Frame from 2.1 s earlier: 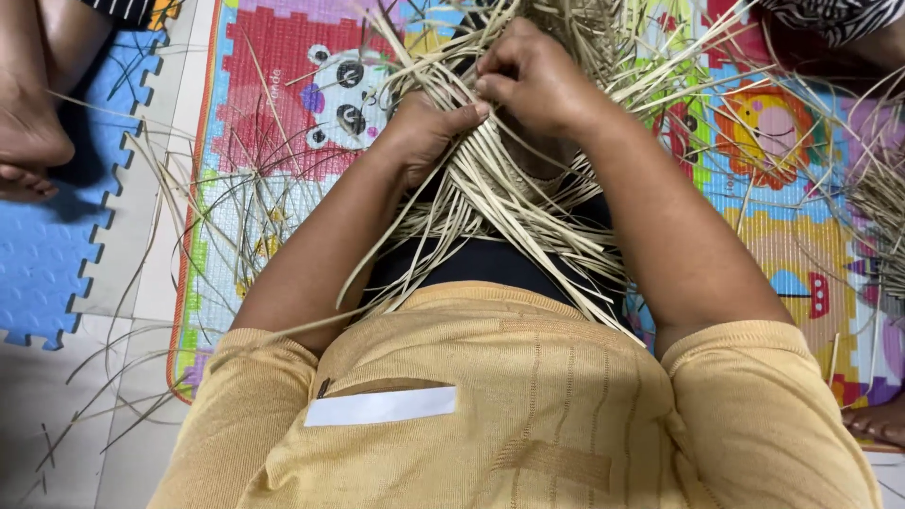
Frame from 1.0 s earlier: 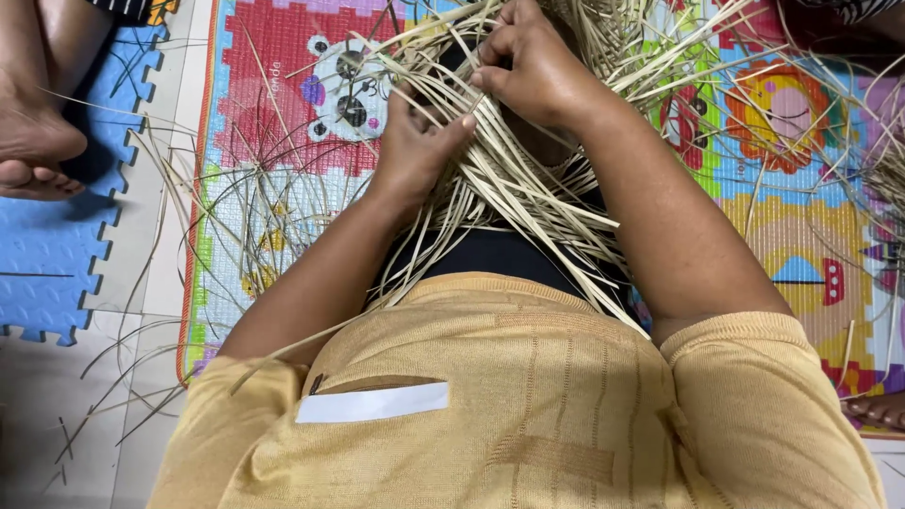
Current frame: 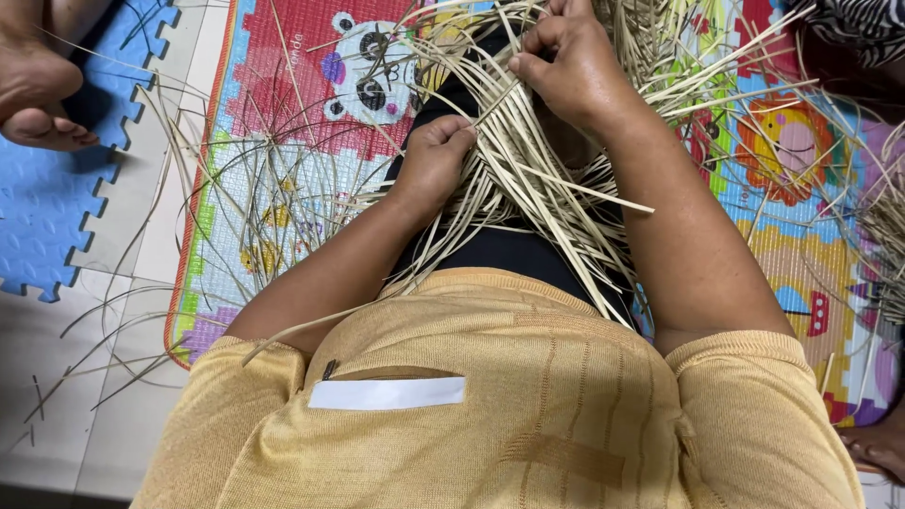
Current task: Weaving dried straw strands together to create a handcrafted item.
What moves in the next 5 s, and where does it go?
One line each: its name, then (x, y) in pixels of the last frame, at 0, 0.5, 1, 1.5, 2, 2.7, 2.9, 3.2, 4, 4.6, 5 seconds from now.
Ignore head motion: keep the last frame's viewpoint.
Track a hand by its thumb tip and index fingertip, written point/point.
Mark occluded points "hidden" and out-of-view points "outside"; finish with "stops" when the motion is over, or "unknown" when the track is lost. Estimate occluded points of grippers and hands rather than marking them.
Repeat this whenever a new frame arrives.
left hand: (475, 129)/(485, 137) (474, 137)/(487, 139) (474, 140)/(485, 140) (475, 141)/(488, 142) (473, 145)/(489, 135) (484, 144)/(498, 147) (486, 145)/(500, 143) (484, 145)/(496, 153) (486, 135)/(492, 138) (485, 135)/(488, 137) (484, 130)/(483, 131)
right hand: (509, 59)/(522, 60) (541, 131)/(537, 127) (552, 166)/(557, 138) (542, 161)/(558, 136) (528, 162)/(555, 134) (493, 146)/(480, 132) (498, 136)/(497, 118) (481, 144)/(477, 126) (504, 156)/(488, 143) (486, 125)/(482, 106) (486, 136)/(491, 128)

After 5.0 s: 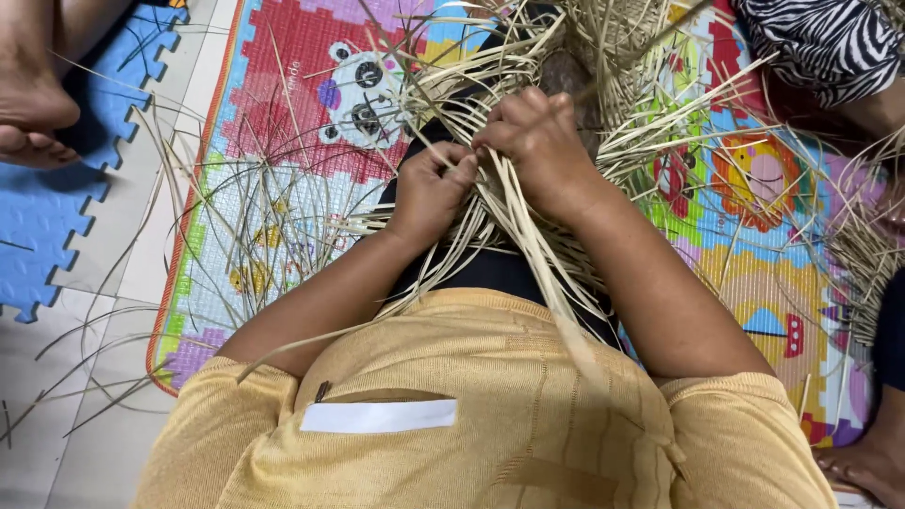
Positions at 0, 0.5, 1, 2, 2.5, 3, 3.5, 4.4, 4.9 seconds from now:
partly woven straw basket: (520, 139) (526, 142) (527, 143) (526, 142) (535, 136) (534, 139) (532, 139) (538, 130) (540, 138)
left hand: (476, 158)/(475, 158) (480, 159)/(479, 164) (475, 157)/(471, 165) (481, 156)/(478, 154) (500, 142)/(497, 137) (494, 141)/(481, 144) (497, 144)/(492, 144) (490, 136)/(493, 129) (498, 125)/(500, 137)
right hand: (479, 163)/(484, 156) (484, 166)/(488, 162) (483, 159)/(480, 143) (491, 175)/(488, 171) (492, 134)/(486, 113) (505, 142)/(495, 134) (502, 139)/(503, 139) (495, 113)/(490, 116) (523, 89)/(526, 88)

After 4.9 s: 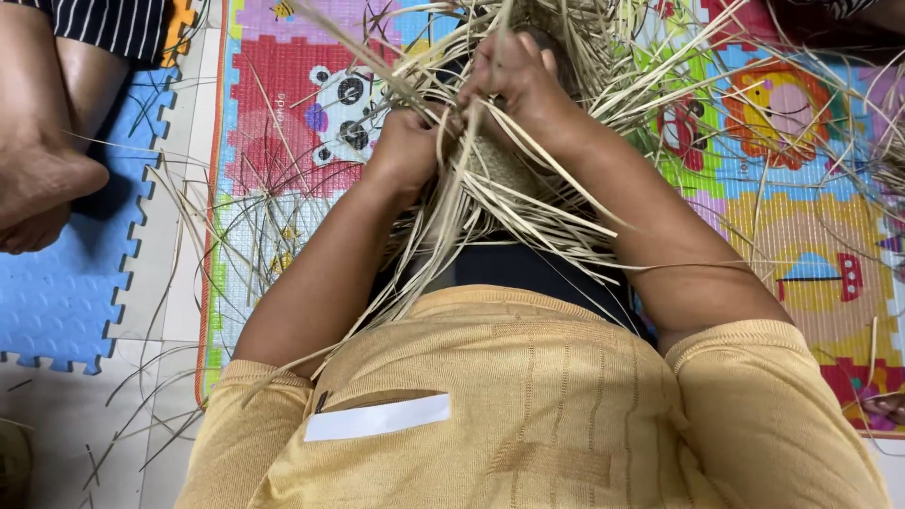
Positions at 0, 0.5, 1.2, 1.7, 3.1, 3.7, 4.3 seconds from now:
partly woven straw basket: (502, 124) (510, 118) (513, 118) (521, 115) (505, 119) stops
left hand: (460, 119)/(464, 130) (466, 118)/(457, 130) (468, 110)/(467, 118) (471, 111)/(476, 119) (468, 109)/(458, 112) (476, 102)/(478, 104) (475, 110)/(478, 99)
right hand: (469, 79)/(476, 77) (456, 89)/(459, 84) (474, 134)/(470, 128) (467, 114)/(465, 96) (501, 142)/(495, 96) (491, 143)/(491, 98) (483, 117)/(468, 99)

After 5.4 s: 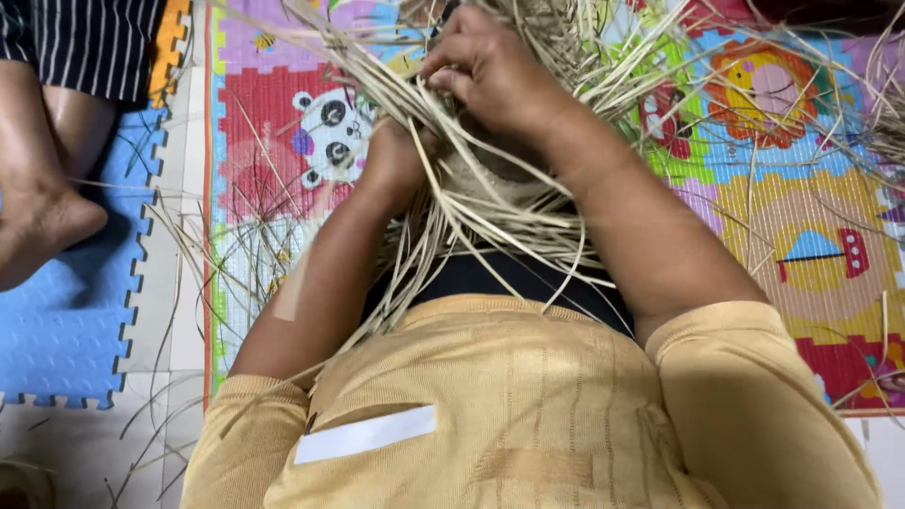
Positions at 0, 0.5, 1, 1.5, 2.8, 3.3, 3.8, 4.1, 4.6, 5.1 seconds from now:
left hand: (452, 109)/(447, 105) (445, 110)/(439, 106) (458, 107)/(450, 102) (438, 104)/(427, 100) (437, 95)/(420, 94) (459, 108)/(439, 107) (332, 43)/(348, 53) (288, 81)/(311, 99) (449, 109)/(430, 123) (470, 105)/(455, 110)
right hand: (435, 81)/(428, 76) (436, 115)/(441, 104) (433, 94)/(426, 90) (450, 75)/(446, 77) (472, 170)/(465, 163) (443, 146)/(438, 147) (510, 211)/(478, 222) (497, 209)/(483, 216) (495, 216)/(503, 215) (488, 141)/(491, 135)

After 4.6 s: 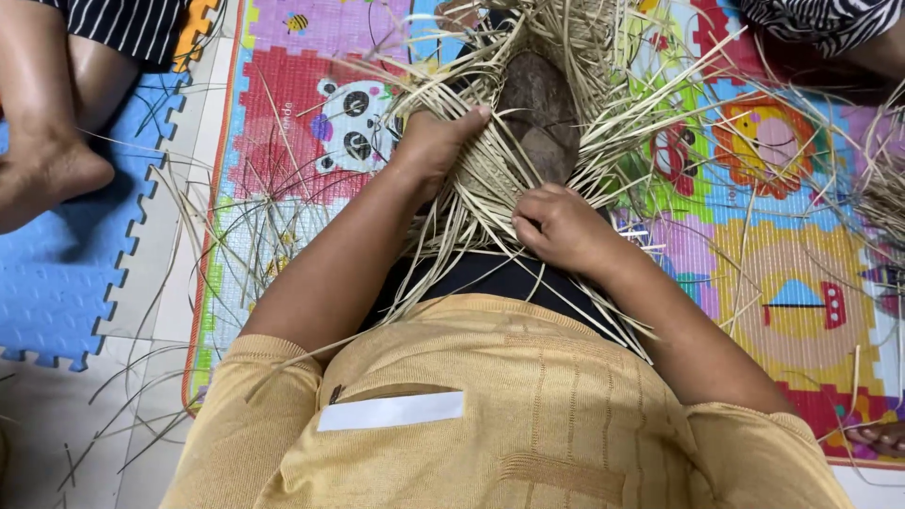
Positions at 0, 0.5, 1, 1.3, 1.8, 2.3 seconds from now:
left hand: (484, 116)/(460, 126) (507, 114)/(490, 117) (481, 98)/(458, 134) (452, 122)/(450, 150) (441, 137)/(435, 175) (451, 150)/(433, 173)
right hand: (512, 225)/(519, 225) (521, 150)/(523, 146) (480, 160)/(504, 151) (448, 182)/(503, 124) (478, 192)/(491, 116) (476, 196)/(495, 122)

